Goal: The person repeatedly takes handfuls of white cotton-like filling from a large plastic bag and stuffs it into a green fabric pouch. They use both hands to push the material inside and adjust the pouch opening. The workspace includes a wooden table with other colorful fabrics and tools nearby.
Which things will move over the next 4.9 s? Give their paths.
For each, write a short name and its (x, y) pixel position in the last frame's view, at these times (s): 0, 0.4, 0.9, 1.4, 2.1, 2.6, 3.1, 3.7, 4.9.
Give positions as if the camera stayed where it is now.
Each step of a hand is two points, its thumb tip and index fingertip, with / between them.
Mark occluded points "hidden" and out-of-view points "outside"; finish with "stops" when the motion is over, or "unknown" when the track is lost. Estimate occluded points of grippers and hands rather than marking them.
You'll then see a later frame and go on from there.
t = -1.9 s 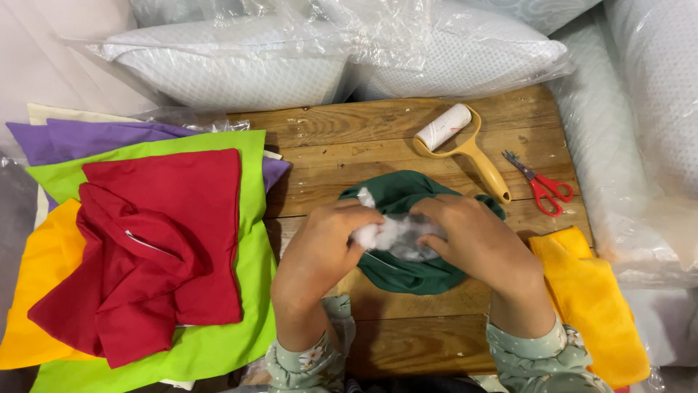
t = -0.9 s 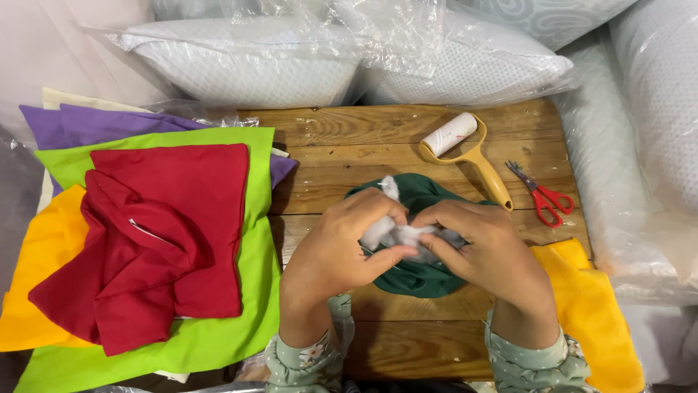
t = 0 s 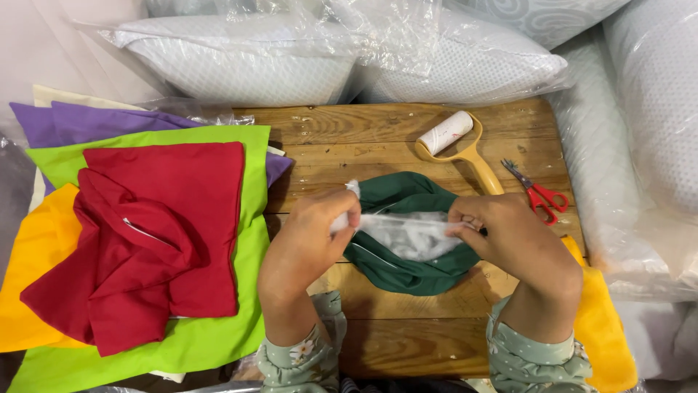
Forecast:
dark green zippered fabric pouch: (412, 233) (412, 233) (414, 231) (415, 231) (416, 234) (416, 234) (416, 234) (414, 241) (426, 252)
small tuft of white filling: (376, 222) (394, 221) (384, 211) (381, 190) (422, 223) (423, 223) (423, 227) hidden hidden
left hand: (346, 225)/(350, 227) (385, 233)/(387, 239) (385, 224)/(390, 214) (376, 203)/(410, 162) (402, 224)/(407, 152) (362, 218)/(382, 183) (401, 234)/(406, 222) (378, 218)/(396, 199) (388, 252)/(408, 216)
right hand: (449, 228)/(456, 229) (432, 237)/(435, 219) (409, 228)/(398, 236) (404, 227)/(383, 228) (438, 212)/(429, 218) (488, 215)/(480, 212) (458, 225)/(449, 211) (395, 254)/(386, 241) (412, 259)/(405, 248)

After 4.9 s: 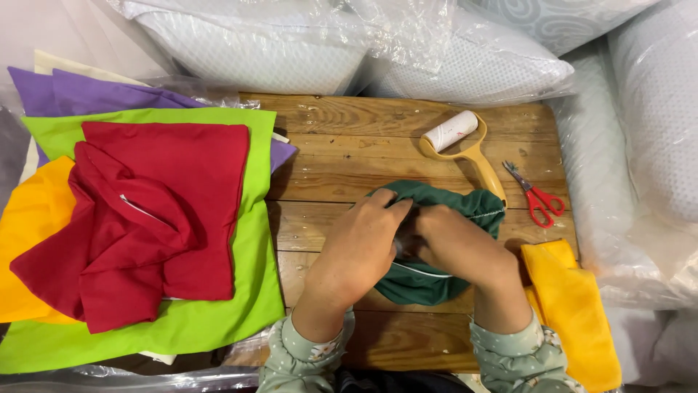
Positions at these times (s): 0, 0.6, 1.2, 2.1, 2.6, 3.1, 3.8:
dark green zippered fabric pouch: (428, 240) (416, 261) outside stops
large handful of white filling: hidden hidden hidden outside outside (213, 351) (446, 215)
left hand: (388, 240)/(409, 206) (426, 236)/(417, 228) outside outside outside outside (459, 232)/(470, 175)
right hand: (410, 249)/(404, 238) (449, 248)/(440, 236) outside outside outside outside/(192, 286) (449, 238)/(463, 188)

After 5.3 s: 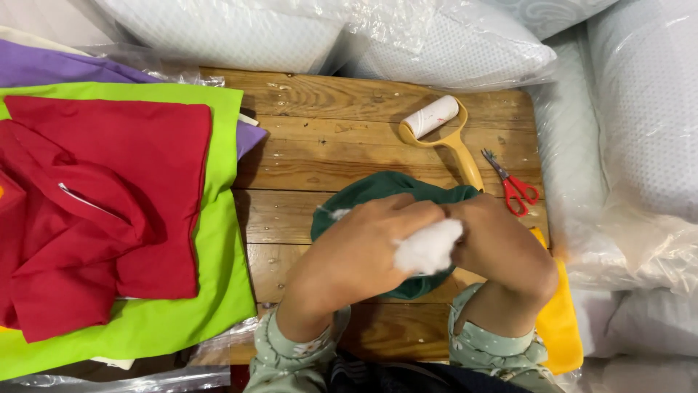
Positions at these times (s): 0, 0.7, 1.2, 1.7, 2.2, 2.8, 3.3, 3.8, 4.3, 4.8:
dark green zippered fabric pouch: (395, 229) (399, 214) (369, 199) (371, 209) (371, 209) (371, 209) (371, 209) (371, 209) (371, 209) (379, 201)
large handful of white filling: (428, 247) (387, 189) (364, 179) (376, 186) (361, 178) (348, 164) (324, 158) (351, 151) (365, 167) (357, 160)
left hand: (432, 257)/(441, 229) (366, 185)/(380, 180) (353, 187)/(368, 166) (391, 193)/(395, 164) (363, 189)/(353, 181) (358, 162)/(346, 163) (367, 161)/(346, 124) (386, 165)/(364, 118) (388, 178)/(380, 146) (369, 173)/(368, 153)
right hand: (459, 243)/(452, 244) (408, 255)/(413, 166) (387, 205)/(385, 198) (407, 193)/(415, 157) (428, 176)/(439, 163) (390, 189)/(382, 182) (439, 185)/(449, 120) (399, 184)/(409, 131) (401, 182)/(408, 153) (387, 188)/(391, 184)

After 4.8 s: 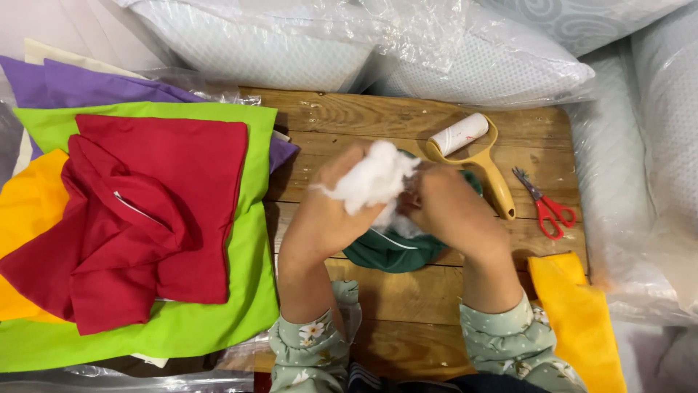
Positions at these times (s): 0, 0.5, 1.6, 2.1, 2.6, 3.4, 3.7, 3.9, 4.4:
dark green zippered fabric pouch: (398, 218) (385, 218) (385, 218) (385, 218) (385, 218) (385, 218) (393, 213) (391, 216) (383, 212)
large handful of white filling: (374, 180) (377, 180) (364, 173) (370, 182) (393, 192) (291, 165) (348, 168) (332, 167) (382, 173)
left hand: (386, 193)/(385, 173) (391, 197)/(386, 151) (379, 184)/(389, 150) (394, 198)/(387, 167) (405, 206)/(404, 172) (335, 165)/(317, 151) (397, 183)/(370, 138) (378, 178)/(354, 139) (391, 179)/(388, 139)
right hand: (407, 206)/(410, 202) (435, 236)/(434, 137) (419, 199)/(411, 192) (419, 241)/(450, 169) (443, 200)/(447, 193) (448, 204)/(454, 194) (373, 204)/(379, 181) (382, 216)/(389, 200) (379, 227)/(375, 212)

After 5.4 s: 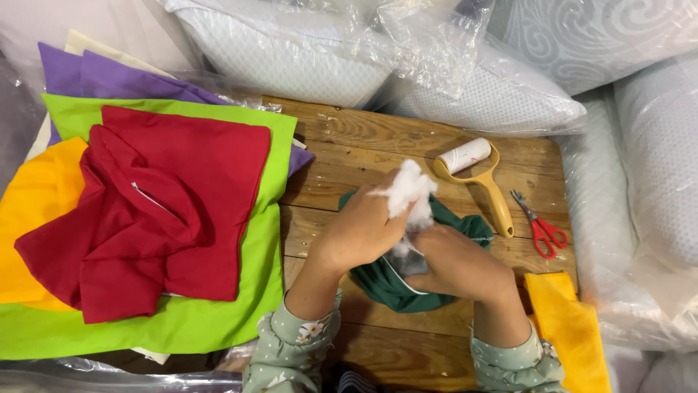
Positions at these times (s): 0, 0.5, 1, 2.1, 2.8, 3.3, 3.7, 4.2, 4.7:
large handful of white filling: (408, 192) (405, 194) (404, 193) (374, 188) (377, 188) (393, 193) (440, 209) (399, 205) (374, 199)
left hand: (413, 193)/(414, 166) (404, 201)/(410, 151) (411, 202)/(414, 159) (366, 185)/(371, 158) (369, 189)/(378, 167) (397, 203)/(399, 187) (448, 225)/(448, 196) (376, 188)/(385, 190) (336, 199)/(357, 181)
right hand: (399, 278)/(412, 259) (410, 256)/(410, 249) (411, 261)/(404, 264) (470, 242)/(471, 242) (392, 246)/(397, 249) (419, 258)/(414, 240) (445, 231)/(477, 185) (475, 238)/(472, 238) (522, 211)/(527, 202)

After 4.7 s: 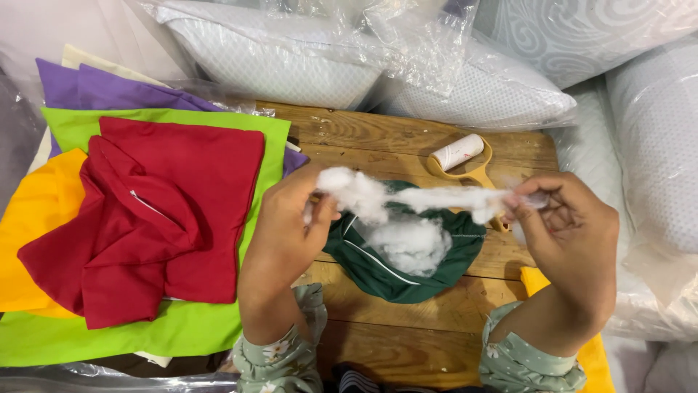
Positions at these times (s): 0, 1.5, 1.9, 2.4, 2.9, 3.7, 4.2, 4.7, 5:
dark green zippered fabric pouch: (404, 241) (385, 229) (386, 237) (389, 242) (391, 242) (388, 243) (387, 267) (378, 344) (395, 362)
large handful of white filling: (365, 195) (366, 206) (373, 214) (384, 209) (418, 239) (430, 228) hidden hidden hidden
left hand: (328, 196)/(347, 178) (356, 193)/(357, 207) (362, 202)/(361, 218) (383, 197)/(373, 200) (413, 235)/(411, 241) (420, 244)/(419, 244) (347, 265)/(345, 261) (313, 320)/(334, 294) (328, 325)/(354, 295)
right hand: (512, 201)/(517, 192) (389, 256)/(366, 264) (380, 262)/(368, 263) (439, 197)/(429, 197) (456, 205)/(466, 207) (444, 224)/(449, 203) (462, 226)/(449, 217) (427, 320)/(439, 278) (476, 292)/(452, 297)

